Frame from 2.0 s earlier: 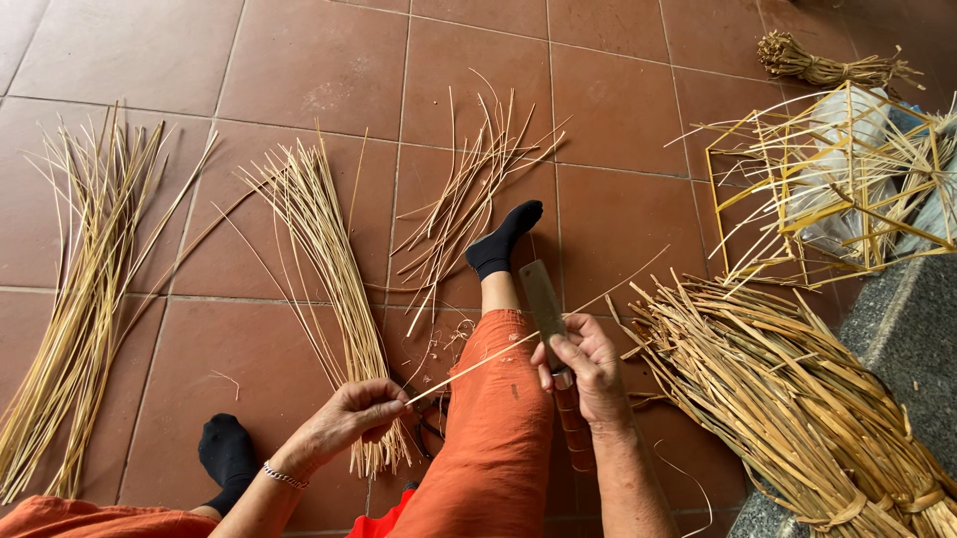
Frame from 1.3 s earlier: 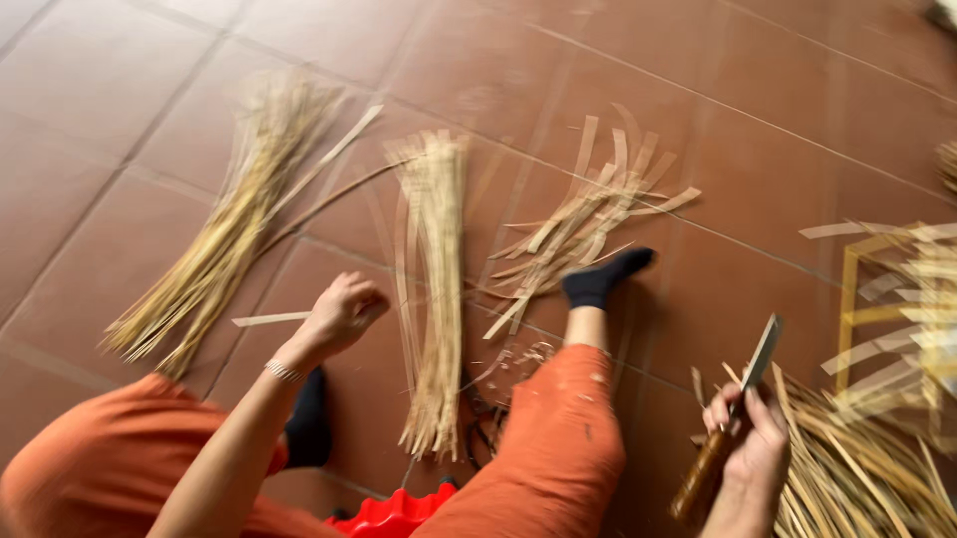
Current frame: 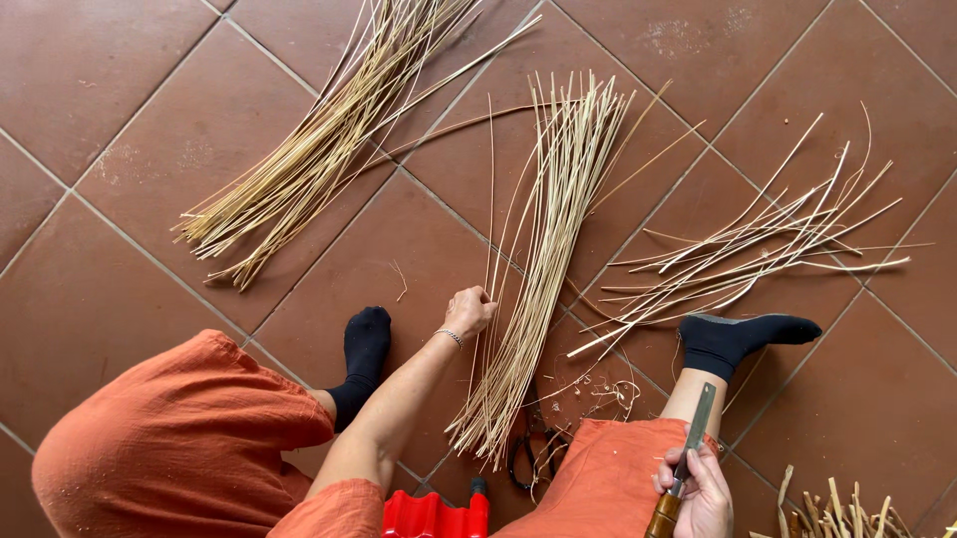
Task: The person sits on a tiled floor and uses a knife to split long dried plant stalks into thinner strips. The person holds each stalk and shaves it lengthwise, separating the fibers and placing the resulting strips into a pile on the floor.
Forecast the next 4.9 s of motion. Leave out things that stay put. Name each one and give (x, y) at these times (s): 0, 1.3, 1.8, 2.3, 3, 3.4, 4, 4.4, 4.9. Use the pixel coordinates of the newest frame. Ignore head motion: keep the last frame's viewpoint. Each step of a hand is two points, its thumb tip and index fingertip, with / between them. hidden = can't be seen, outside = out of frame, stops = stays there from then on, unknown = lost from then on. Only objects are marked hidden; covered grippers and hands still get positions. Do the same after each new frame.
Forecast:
knife with wooden handle: (682, 466) (603, 504) (700, 516) (599, 515) (618, 525) outside (585, 526) (576, 525) (591, 526)
long pale stalk strip: (504, 262) (781, 387) (818, 458) (685, 438) (772, 442) (820, 483) (839, 462) (941, 472) (927, 493)
left hand: (498, 303)/(488, 303) (569, 419)/(576, 415) (506, 416)/(507, 421) (544, 450)/(546, 455) (542, 445)/(536, 457) (522, 405)/(507, 405) (563, 451)/(567, 450) (561, 464)/(562, 460) (547, 482)/(546, 475)
right hand: (696, 454)/(687, 428) (617, 472)/(624, 419) (739, 494)/(761, 455) (613, 486)/(614, 442) (633, 501)/(638, 455) (667, 519)/(677, 473) (597, 505)/(604, 452) (583, 495)/(579, 461) (603, 496)/(599, 478)

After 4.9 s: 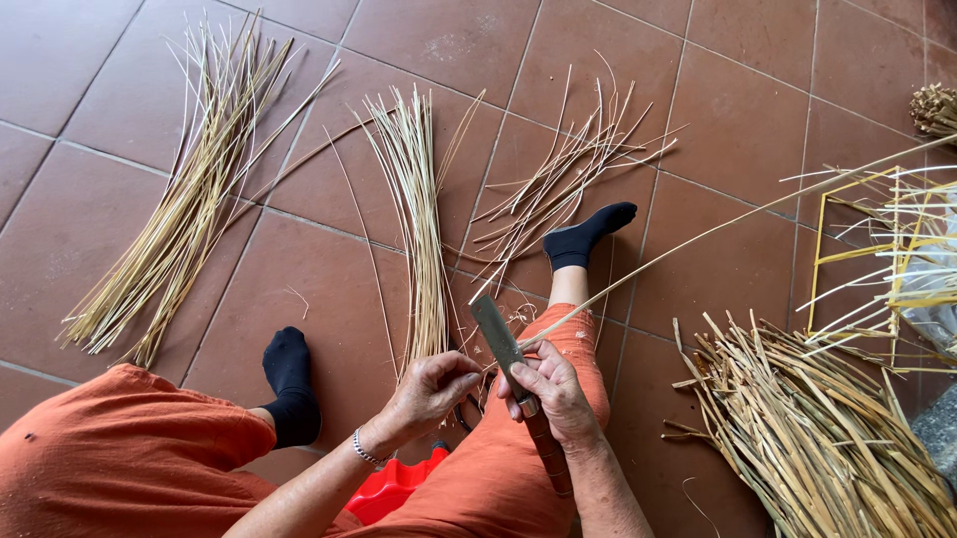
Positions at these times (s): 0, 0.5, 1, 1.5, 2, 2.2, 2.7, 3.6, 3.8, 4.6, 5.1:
knife with wooden handle: (522, 392) (552, 374) (577, 362) (595, 353) (596, 349) (568, 352) (572, 356) (636, 352) (654, 351) (563, 365) (617, 380)
long pale stalk strip: (703, 235) (688, 257) (690, 271) (674, 289) (659, 299) (583, 314) (520, 330) (439, 327) (422, 325) (410, 352) (344, 326)
left hand: (477, 379)/(476, 377) (458, 389)/(459, 387) (417, 393)/(422, 395) (394, 381)/(393, 382) (384, 353)/(385, 334) (462, 360)/(465, 317) (493, 337)/(488, 334) (423, 332)/(422, 330) (413, 329)/(412, 323) (529, 344)/(537, 322) (519, 330)/(521, 320)
right hand: (519, 363)/(515, 354) (548, 346)/(545, 341) (577, 331)/(576, 323) (599, 322)/(599, 315) (600, 320)/(602, 314) (569, 323)/(572, 317) (576, 329)/(576, 321) (643, 320)/(643, 313) (662, 318)/(665, 313) (569, 333)/(572, 325) (647, 342)/(628, 328)

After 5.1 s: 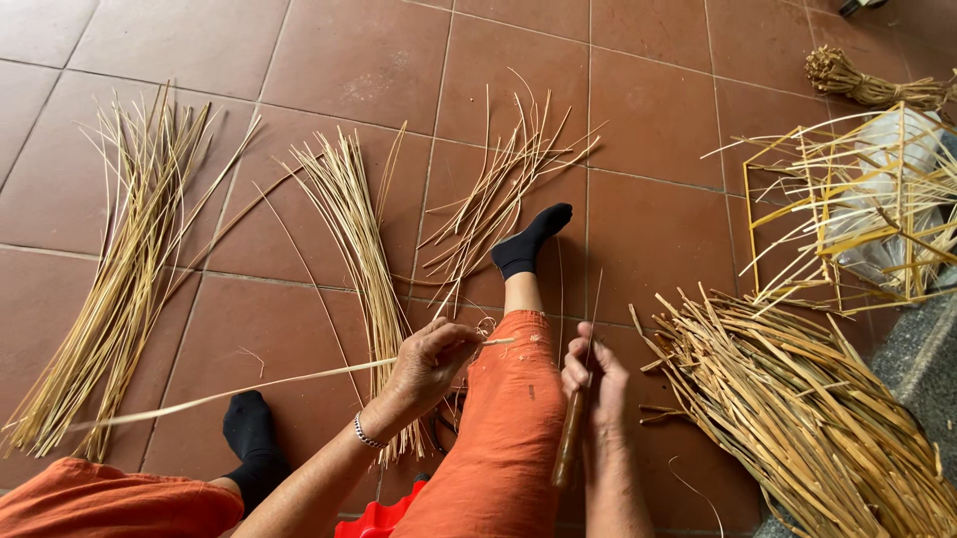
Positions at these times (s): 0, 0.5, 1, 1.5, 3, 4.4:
knife with wooden handle: (580, 381) (536, 420) (505, 415) (585, 361) (535, 448) (539, 450)
long pale stalk strip: (299, 378) (287, 395) (293, 394) (304, 359) (359, 326) (377, 346)
left hand: (476, 351)/(476, 340) (479, 353)/(484, 341) (484, 359)/(492, 345) (489, 370)/(489, 360) (494, 426)/(500, 411) (481, 422)/(486, 404)
right hand: (600, 340)/(582, 329) (566, 381)/(527, 353) (533, 380)/(499, 377) (577, 361)/(597, 332) (557, 451)/(517, 426) (563, 457)/(524, 415)

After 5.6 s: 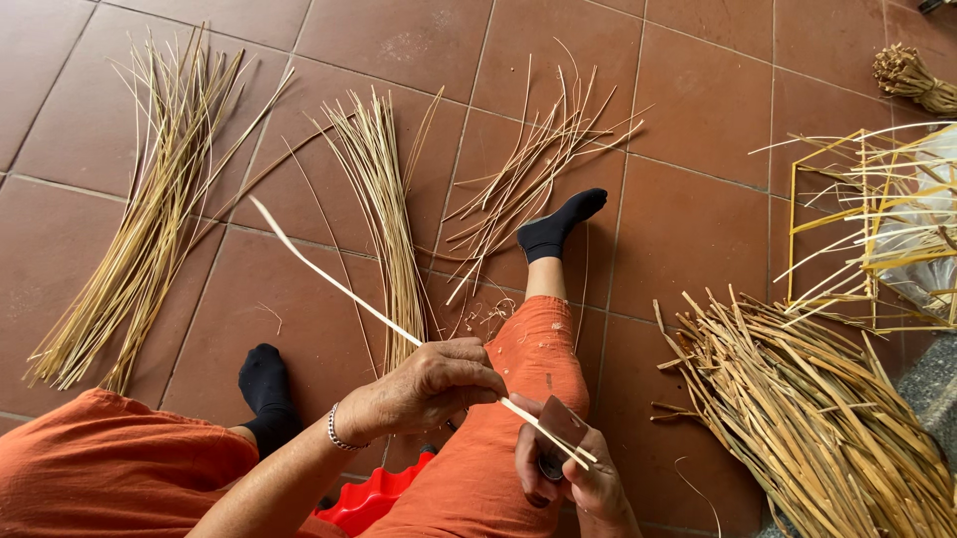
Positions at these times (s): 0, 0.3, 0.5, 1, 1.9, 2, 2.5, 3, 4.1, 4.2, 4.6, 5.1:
knife with wooden handle: (555, 445) (539, 441) (526, 424) (545, 375) (571, 344) (569, 342) (564, 324) (535, 341) (594, 290) (602, 287) (598, 281) (555, 319)
long pale stalk strip: (404, 333) (417, 334) (434, 337) (559, 305) (583, 218) (593, 190) (563, 199) (541, 225) (564, 269) (565, 270) (568, 263) (541, 285)
left hand: (493, 403)/(501, 393) (506, 421)/(516, 408) (512, 412)/(532, 398) (493, 382)/(511, 411) (498, 391)/(499, 405) (495, 392)/(496, 406) (489, 414)/(490, 415) (503, 350)/(514, 365) (453, 404)/(456, 419) (443, 411)/(445, 427) (444, 413)/(447, 408) (512, 322)/(516, 327)
right hand: (576, 462)/(518, 399) (559, 453)/(533, 414) (552, 442)/(531, 404) (525, 387)/(530, 350) (546, 345)/(572, 308) (544, 341)/(568, 302) (539, 326)/(550, 288) (518, 349)/(532, 310) (571, 285)/(603, 248) (577, 278)/(606, 242) (574, 275)/(587, 243) (534, 320)/(561, 284)

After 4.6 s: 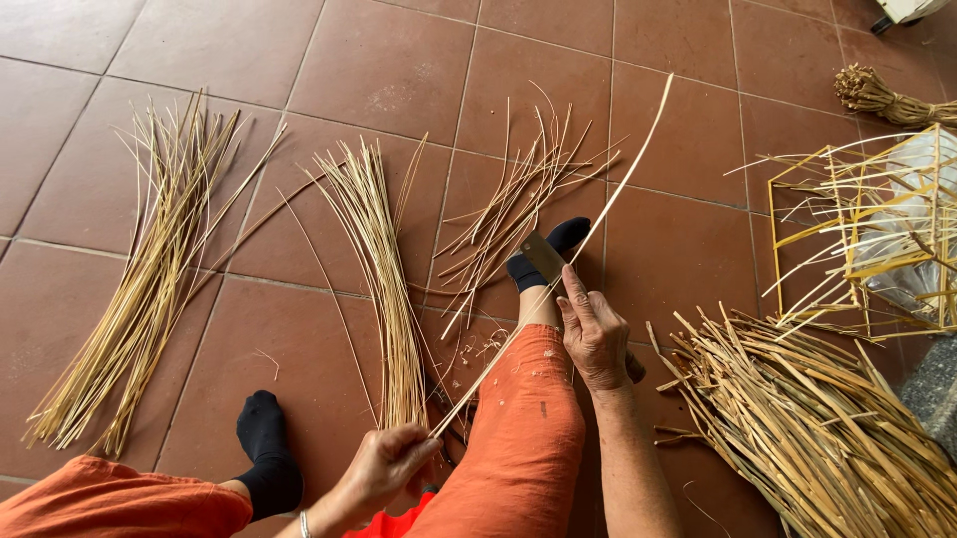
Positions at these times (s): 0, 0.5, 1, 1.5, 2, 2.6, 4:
knife with wooden handle: (580, 303) (540, 341) (541, 341) (527, 340) (527, 341) (528, 330) (645, 308)
long pale stalk strip: (550, 287) (525, 310) (525, 307) (497, 323) (493, 326) (483, 327) (461, 324)
left hand: (438, 443)/(442, 438) (500, 347)/(504, 352) (495, 351)/(500, 360) (481, 350)/(483, 360) (474, 352)/(474, 365) (465, 355)/(467, 368) (446, 356)/(447, 368)
right hand: (558, 298)/(567, 267) (520, 343)/(543, 307) (520, 337)/(536, 307) (506, 335)/(512, 302) (504, 338)/(503, 307) (507, 328)/(525, 294) (670, 287)/(637, 277)

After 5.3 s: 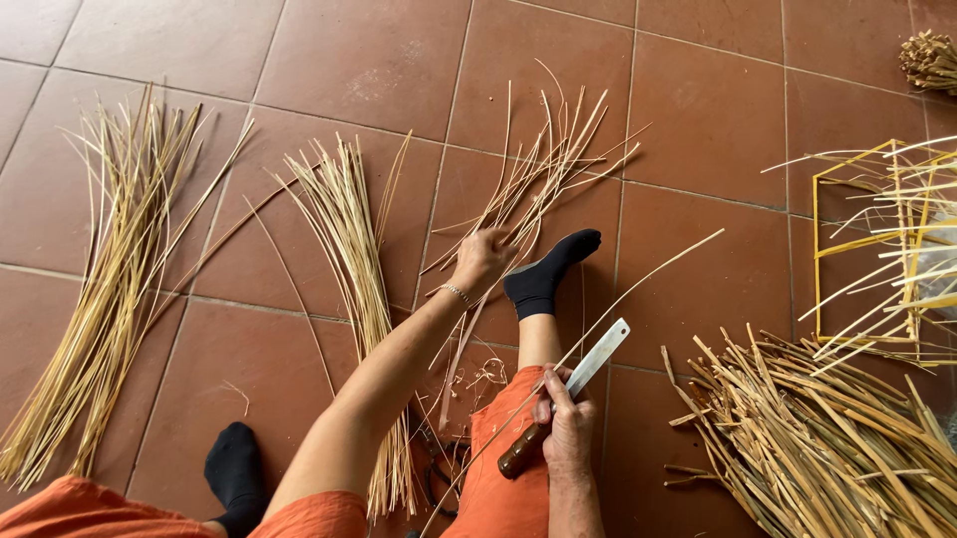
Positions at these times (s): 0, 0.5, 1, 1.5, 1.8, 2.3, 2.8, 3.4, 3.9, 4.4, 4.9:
knife with wooden handle: (565, 396) (603, 390) (641, 425) outside outside outside outside outside outside outside outside
long pale stalk strip: (553, 371) (589, 363) (579, 425) (417, 441) (422, 472) (471, 470) (454, 470) (451, 484) (480, 457) (473, 462) (465, 492)
left hand: (518, 245)/(506, 227) (460, 420)/(477, 440) (371, 536)/outside outside outside outside outside outside outside outside outside
right hand: (549, 374)/(549, 374) (592, 361)/(588, 362) (633, 398)/(618, 379) outside outside outside outside outside/(406, 527) outside outside outside

